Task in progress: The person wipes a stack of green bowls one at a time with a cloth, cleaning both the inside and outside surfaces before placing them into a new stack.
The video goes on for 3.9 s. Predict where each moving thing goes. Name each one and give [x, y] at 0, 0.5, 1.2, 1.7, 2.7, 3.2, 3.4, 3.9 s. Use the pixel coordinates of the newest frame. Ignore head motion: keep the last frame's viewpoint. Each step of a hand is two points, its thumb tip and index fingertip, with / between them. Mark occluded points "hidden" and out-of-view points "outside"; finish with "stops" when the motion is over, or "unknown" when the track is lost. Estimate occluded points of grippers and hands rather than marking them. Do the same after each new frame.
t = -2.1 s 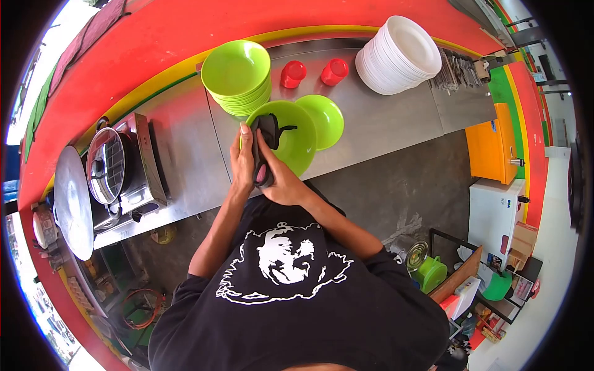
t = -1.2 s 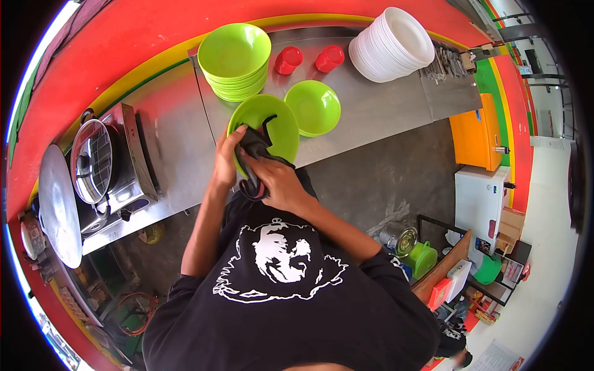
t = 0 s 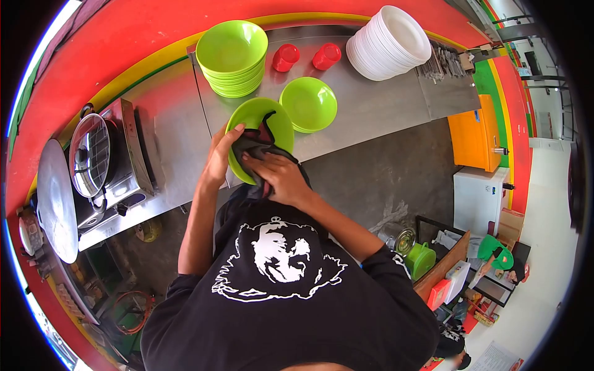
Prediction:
green plastic bowl: [260, 137] [253, 134] [252, 131] [246, 126] [243, 133] [251, 130] [247, 130] [262, 139]
dark grey and pink cloth: [259, 148] [247, 150] [240, 137] [256, 140] [256, 126] [241, 133] [249, 147] [310, 126]
left hand: [242, 127]/[254, 121] [231, 128]/[240, 116] [230, 125]/[237, 112] [233, 128]/[230, 105] [216, 130]/[230, 117] [221, 128]/[236, 132] [212, 122]/[233, 121] [221, 116]/[241, 120]
right hand: [262, 185]/[248, 153] [247, 189]/[234, 153] [219, 179]/[234, 127] [256, 174]/[242, 147] [234, 177]/[247, 126] [234, 173]/[226, 131] [252, 178]/[239, 150] [304, 118]/[302, 113]

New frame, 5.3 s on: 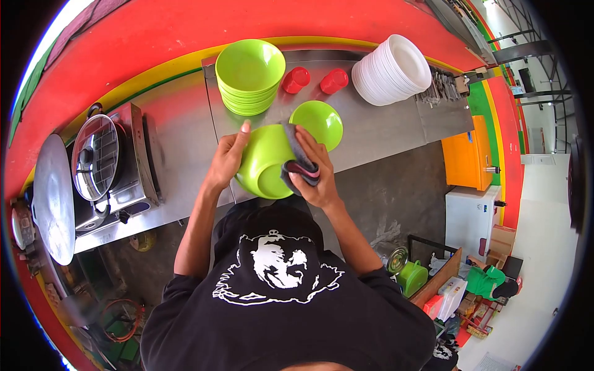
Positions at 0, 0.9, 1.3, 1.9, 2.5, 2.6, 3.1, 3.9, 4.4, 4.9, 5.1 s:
green plastic bowl: [270, 161] [262, 177] [262, 171] [272, 183] [278, 169] [279, 164] [287, 172] [296, 147] [310, 176] [307, 166] [307, 164]
dark grey and pink cloth: [300, 162] [282, 163] [276, 167] [296, 172] [305, 155] [312, 159] [319, 169] [323, 165] [322, 198] [343, 189] [340, 188]
left hand: [246, 124]/[258, 149] [240, 135]/[247, 161] [255, 134]/[256, 158] [264, 140]/[265, 161] [251, 133]/[255, 159] [248, 134]/[254, 159] [285, 137]/[283, 156] [271, 138]/[278, 159] [286, 171]/[274, 179] [289, 160]/[288, 130] [286, 154]/[287, 130]
right hand: [291, 174]/[300, 134] [274, 173]/[278, 134] [268, 183]/[275, 128] [289, 177]/[294, 142] [300, 166]/[308, 140] [311, 163]/[318, 141] [320, 169]/[319, 147] [331, 157]/[327, 142] [348, 162]/[325, 158] [342, 170]/[336, 168] [340, 167]/[334, 169]

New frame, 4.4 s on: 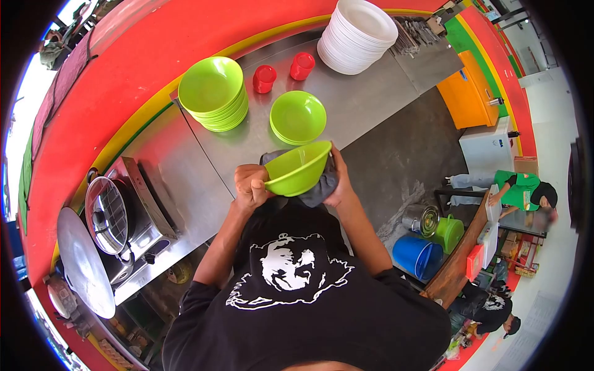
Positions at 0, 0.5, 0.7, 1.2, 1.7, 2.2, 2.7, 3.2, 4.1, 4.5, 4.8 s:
green plastic bowl: [297, 170] [295, 160] [296, 158] [302, 137] [303, 117] [298, 113] stops
dark grey and pink cloth: [316, 188] [337, 171] [335, 171] [335, 151] [333, 129] [329, 125] [329, 127] [329, 128] [260, 97] [243, 89] [240, 90]
left hand: [263, 176]/[260, 185] [270, 161]/[261, 133] [269, 156]/[263, 133] [278, 133]/[273, 117] [282, 116]/[274, 100] [279, 115]/[270, 103] [280, 124]/[268, 110] [279, 123]/[265, 112] [183, 113]/[180, 103] [172, 97]/[175, 87] [174, 96]/[174, 89]
right hand: [331, 144]/[305, 148] [330, 153]/[324, 153] [328, 150]/[322, 153] [328, 134]/[332, 147] [326, 113]/[332, 119] [321, 110]/[327, 112] [319, 111]/[325, 115] [319, 112]/[327, 117] [265, 83]/[261, 90] [234, 76]/[236, 82] [231, 77]/[233, 87]

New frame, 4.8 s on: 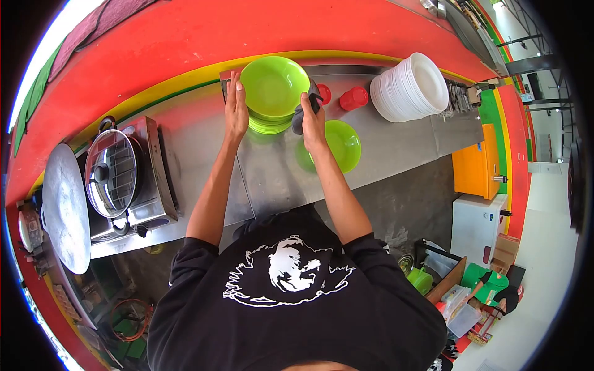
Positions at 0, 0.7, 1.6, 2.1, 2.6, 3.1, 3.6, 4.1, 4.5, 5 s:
green plastic bowl: [274, 87] [292, 145] [295, 166] [288, 173] [301, 171] [296, 165] [290, 176] [286, 180] [289, 175] [286, 169]
dark grey and pink cloth: [307, 109] [329, 181] [287, 181] [289, 181] [292, 179] [297, 184] [303, 172] [298, 174] [288, 182] [277, 185]
left hand: [238, 84]/[237, 74] [260, 145]/[256, 125] [265, 162]/[277, 152] [261, 160]/[268, 157] [278, 165]/[290, 157] [282, 174]/[282, 149] [279, 186]/[281, 152] [276, 184]/[281, 157] [272, 177]/[279, 156] [271, 173]/[278, 150]
right hand: [305, 93]/[300, 102] [337, 169]/[333, 158] [273, 224]/[281, 182] [289, 225]/[285, 191] [276, 220]/[276, 184] [295, 218]/[287, 193] [300, 212]/[291, 183] [296, 216]/[285, 185] [282, 220]/[276, 188] [273, 232]/[266, 187]

